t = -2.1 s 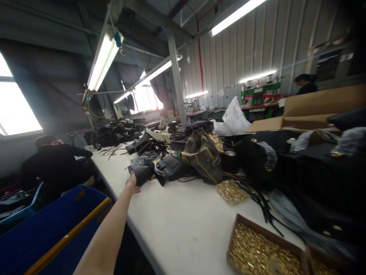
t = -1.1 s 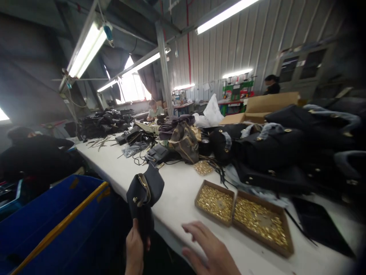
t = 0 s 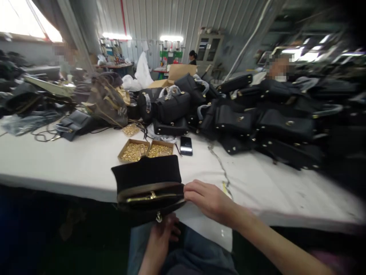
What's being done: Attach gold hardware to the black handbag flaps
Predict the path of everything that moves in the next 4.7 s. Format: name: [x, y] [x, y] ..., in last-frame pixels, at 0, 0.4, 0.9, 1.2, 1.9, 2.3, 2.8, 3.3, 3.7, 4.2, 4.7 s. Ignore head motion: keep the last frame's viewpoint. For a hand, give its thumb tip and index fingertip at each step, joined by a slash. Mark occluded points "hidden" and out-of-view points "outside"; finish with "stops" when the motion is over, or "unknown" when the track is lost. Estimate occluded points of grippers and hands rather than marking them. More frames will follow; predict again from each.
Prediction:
black leather flap handbag: [149, 192] [172, 201] [176, 181] [175, 184] [219, 188] [259, 207] [243, 207] [243, 198] [246, 199] [244, 197] [242, 195]
right hand: [191, 198]/[183, 203] [218, 204]/[212, 209] [215, 200]/[202, 186] [213, 205]/[206, 198] [250, 219]/[254, 231] [239, 195]/[237, 197] [224, 183]/[219, 172] [222, 171]/[218, 174] [230, 170]/[224, 170] [232, 172]/[224, 170] [226, 166]/[220, 167]

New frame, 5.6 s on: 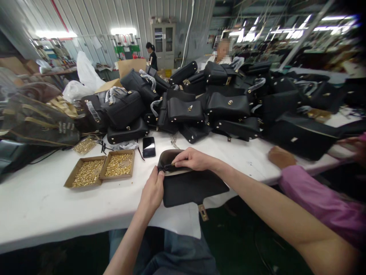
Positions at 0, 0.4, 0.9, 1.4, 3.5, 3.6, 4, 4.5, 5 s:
black leather flap handbag: [189, 182] [188, 179] [183, 186] [183, 188] [187, 185] [185, 186] [188, 182] [184, 188] [182, 186]
small gold hardware piece: hidden hidden hidden hidden hidden [116, 164] [123, 141] hidden hidden
left hand: [162, 170]/[162, 165] [160, 169]/[160, 165] [158, 170]/[158, 165] [158, 170]/[161, 168] [162, 168]/[166, 165] [162, 167]/[166, 166] [164, 168]/[163, 170] [165, 169]/[160, 175] [166, 165]/[163, 170]
right hand: [176, 166]/[171, 167] [172, 167]/[167, 167] [165, 172]/[160, 169] [163, 168]/[158, 168] [119, 166]/[120, 168] [118, 165]/[117, 167] [126, 142]/[123, 140] [172, 168]/[167, 169] [170, 167]/[166, 169]

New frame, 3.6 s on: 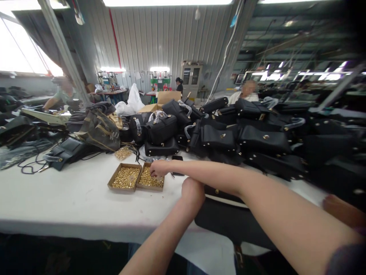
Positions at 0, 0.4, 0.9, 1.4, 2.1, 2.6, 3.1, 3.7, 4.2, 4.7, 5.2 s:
black leather flap handbag: [227, 214] [230, 211] [228, 215] [225, 213] [217, 212] [217, 211] [218, 213] [220, 213] [222, 211] [223, 214] [225, 217]
small gold hardware piece: [153, 175] [174, 156] hidden hidden hidden hidden hidden hidden hidden hidden hidden
left hand: [201, 188]/[204, 188] [202, 189]/[200, 191] [205, 190]/[201, 195] [206, 187]/[202, 191] [202, 187]/[199, 189] [202, 184]/[199, 189] [199, 191]/[200, 195] [199, 191]/[201, 195] [199, 191]/[200, 197] [195, 194]/[203, 194] [196, 191]/[202, 187]
right hand: [155, 176]/[153, 178] [177, 157]/[173, 156] [215, 191]/[210, 190] [211, 189]/[206, 191] [202, 189]/[199, 191] [201, 188]/[197, 189] [201, 189]/[199, 192] [203, 191]/[201, 195] [203, 192]/[200, 192] [203, 192]/[199, 189] [206, 194]/[202, 192]

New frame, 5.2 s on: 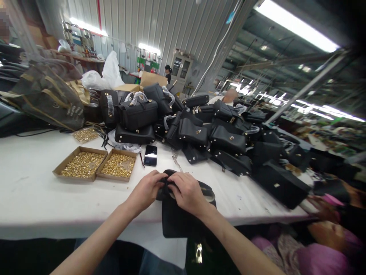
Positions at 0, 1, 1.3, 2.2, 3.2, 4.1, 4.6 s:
black leather flap handbag: [186, 208] [194, 208] [194, 211] [191, 210] [185, 205] [185, 211] [187, 216]
left hand: [163, 182]/[170, 178] [167, 183]/[170, 186] [168, 184]/[169, 186] [166, 184]/[167, 185] [169, 183]/[168, 183] [168, 187]/[173, 189] [170, 191]/[175, 189]
right hand: [172, 185]/[168, 183] [175, 187]/[171, 183] [176, 189]/[167, 184] [177, 187]/[173, 189] [172, 184]/[166, 186] [171, 188]/[168, 186] [173, 190]/[169, 182]

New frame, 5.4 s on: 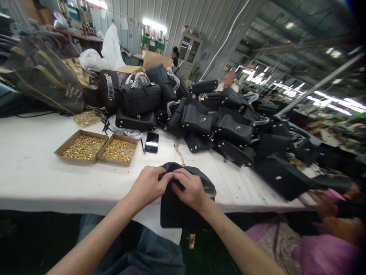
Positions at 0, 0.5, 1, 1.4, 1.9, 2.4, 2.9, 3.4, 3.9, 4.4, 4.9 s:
black leather flap handbag: [185, 201] [187, 197] [207, 228] [209, 234] [212, 241] [212, 243] [204, 221] [195, 222] [195, 221] [202, 220] [196, 219]
left hand: [173, 173]/[167, 184] [175, 179]/[176, 175] [187, 199]/[186, 170] [186, 206]/[189, 178] [191, 165]/[197, 190] [220, 195]/[207, 205] [172, 223]/[170, 197] [163, 215]/[165, 203] [163, 202]/[167, 202] [166, 207]/[173, 202] [165, 205]/[173, 206]
right hand: [174, 182]/[169, 178] [178, 183]/[175, 180] [182, 188]/[178, 185] [181, 193]/[178, 192] [193, 208]/[189, 210] [208, 224]/[204, 230] [177, 198]/[178, 200] [174, 198]/[175, 200] [176, 195]/[176, 197] [177, 201]/[174, 197] [180, 205]/[181, 202]

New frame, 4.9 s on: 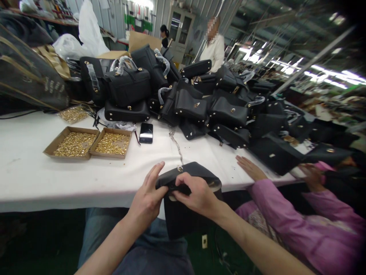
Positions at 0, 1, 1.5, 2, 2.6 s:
black leather flap handbag: [192, 201] [191, 204] [194, 209] [193, 210] [192, 213]
right hand: [176, 190]/[176, 187] [174, 195]/[173, 195] [176, 198]/[176, 201] [179, 197]/[174, 197] [177, 197]/[174, 198]

